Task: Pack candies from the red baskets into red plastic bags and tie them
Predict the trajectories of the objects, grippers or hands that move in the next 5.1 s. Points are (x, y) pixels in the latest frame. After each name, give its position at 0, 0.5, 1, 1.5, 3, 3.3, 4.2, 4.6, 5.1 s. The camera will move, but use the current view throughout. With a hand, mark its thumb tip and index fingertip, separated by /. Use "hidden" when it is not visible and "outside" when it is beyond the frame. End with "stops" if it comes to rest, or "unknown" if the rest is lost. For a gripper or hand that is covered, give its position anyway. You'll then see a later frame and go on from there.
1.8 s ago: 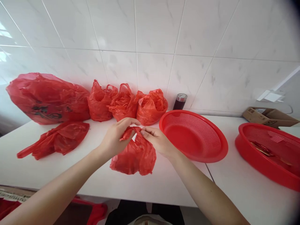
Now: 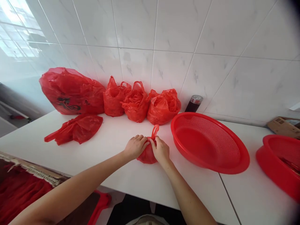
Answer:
red plastic bag: (148, 152) (152, 147) (150, 145) (148, 146) (91, 125) (110, 123) stops
red plastic basket: (210, 142) (210, 142) (210, 142) (210, 142) (210, 142) (210, 142) (281, 152) (290, 147) (290, 147)
red plastic basket: (284, 166) (284, 166) (284, 166) (284, 166) (284, 166) (284, 166) (229, 160) (204, 158) (209, 143)
handful of red and gold candies: (293, 166) (293, 166) (293, 166) (293, 166) (293, 166) (293, 166) (229, 155) (201, 151) (215, 143)
pair of small wrapped candies: hidden hidden hidden hidden hidden hidden hidden (213, 171) (208, 158)
left hand: (147, 142)/(146, 143) (150, 138)/(146, 139) (146, 136)/(142, 142) (145, 140)/(140, 140) (103, 123)/(101, 119) (143, 135)/(143, 130) (221, 152)/(220, 147) (175, 95)/(174, 90) (157, 66)/(160, 70)
right hand: (151, 140)/(153, 142) (157, 137)/(157, 138) (159, 136)/(160, 136) (158, 136)/(159, 139) (158, 144)/(157, 143) (210, 173)/(205, 172) unknown

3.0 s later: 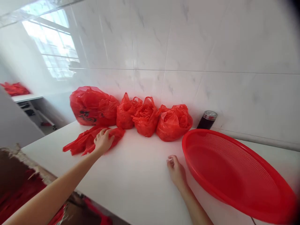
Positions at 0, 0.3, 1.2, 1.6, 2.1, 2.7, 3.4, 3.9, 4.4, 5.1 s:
red plastic bag: (104, 139) (121, 139) stops
red plastic bag: hidden hidden hidden hidden (179, 76) (162, 170) (165, 199) (169, 198) (173, 198) (190, 203)
red plastic basket: (237, 175) (237, 175) outside outside stops
red plastic basket: outside outside (262, 198) (226, 190) (230, 170) (236, 170) stops
handful of red and gold candies: outside outside (261, 190) (221, 179) (239, 170) (237, 168) (237, 168) (237, 168) (223, 170) (173, 187)
pair of small wrapped candies: hidden hidden hidden (242, 211) (232, 190) (237, 191) stops
left hand: (114, 136)/(113, 131) (152, 152)/(153, 146) (250, 185)/(247, 177) (186, 111)/(185, 106) (168, 84)/(170, 88) (160, 187)/(159, 193) (144, 194)/(147, 181) unknown
right hand: (168, 163)/(167, 162) (238, 216)/(230, 212) unknown

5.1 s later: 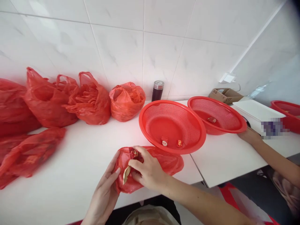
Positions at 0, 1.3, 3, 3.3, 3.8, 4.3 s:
red plastic bag: (148, 166) (128, 173) (104, 190) (87, 205) (101, 204) (95, 174)
handful of red and gold candies: (132, 162) (142, 165) hidden hidden hidden hidden
left hand: (120, 167)/(120, 153) (103, 180)/(92, 164) outside (30, 207)/(71, 128) (97, 133)/(108, 145) (104, 156)/(106, 161)
right hand: (132, 172)/(127, 165) (168, 142)/(165, 141) (172, 158)/(161, 156) (137, 135)/(129, 133) (97, 152)/(96, 135) (99, 144)/(88, 138)

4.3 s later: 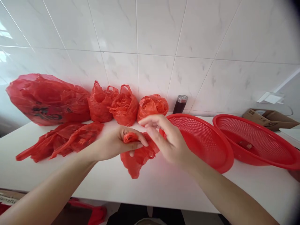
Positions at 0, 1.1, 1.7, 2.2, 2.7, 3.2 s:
red plastic bag: (138, 155) (131, 171) (129, 172) (133, 163) (130, 161) (117, 153)
left hand: (141, 146)/(142, 151) (107, 152)/(114, 152) (126, 150)/(127, 156) (123, 155)/(124, 156) (103, 161)/(103, 165) (117, 145)/(119, 145)
right hand: (147, 134)/(140, 129) (152, 140)/(153, 143) (144, 160)/(141, 159) (149, 150)/(147, 151) (154, 145)/(150, 144) (153, 143)/(152, 143)

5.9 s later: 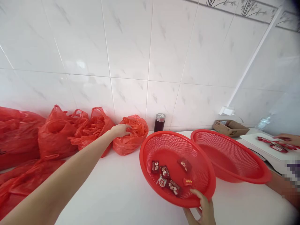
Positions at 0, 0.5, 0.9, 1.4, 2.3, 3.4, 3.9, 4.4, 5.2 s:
red plastic bag: hidden hidden (130, 126) (139, 90) outside hidden hidden outside outside
round red bag stuffed with plastic bags: (130, 135) (125, 135) (127, 144) (128, 131) (129, 134) stops
handful of dark red candies: hidden (160, 170) (160, 170) (160, 170) (160, 170) (161, 175) (163, 174) (151, 177) outside
left hand: (131, 128)/(130, 127) (123, 109)/(126, 107) (127, 125)/(126, 117) (126, 137)/(129, 125) outside unknown

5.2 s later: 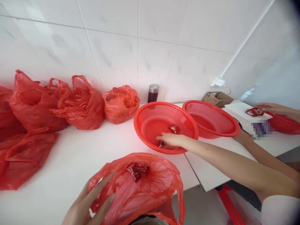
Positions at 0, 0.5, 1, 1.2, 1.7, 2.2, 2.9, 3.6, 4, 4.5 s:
red plastic bag: (138, 191) (138, 190) (138, 188) (138, 188) (127, 186) (125, 186) (127, 182) (118, 186) (126, 176) (82, 215)
handful of dark red candies: (137, 170) hidden hidden hidden (127, 180) (127, 180) (127, 180) (120, 178) (112, 176) hidden
handful of red and silver candies: (162, 144) (172, 132) (153, 138) (129, 170) (128, 174) (128, 174) (128, 174) hidden hidden hidden
dark red wrapped candy: (174, 129) (174, 129) (174, 129) (174, 129) (174, 129) (174, 129) (169, 125) (130, 183) hidden hidden
right hand: (163, 148)/(160, 144) (175, 144)/(171, 135) (147, 153)/(146, 142) (128, 180)/(126, 169) (139, 165)/(132, 163) (136, 163)/(134, 163) (164, 131)/(161, 123) (129, 192)/(130, 186) unknown

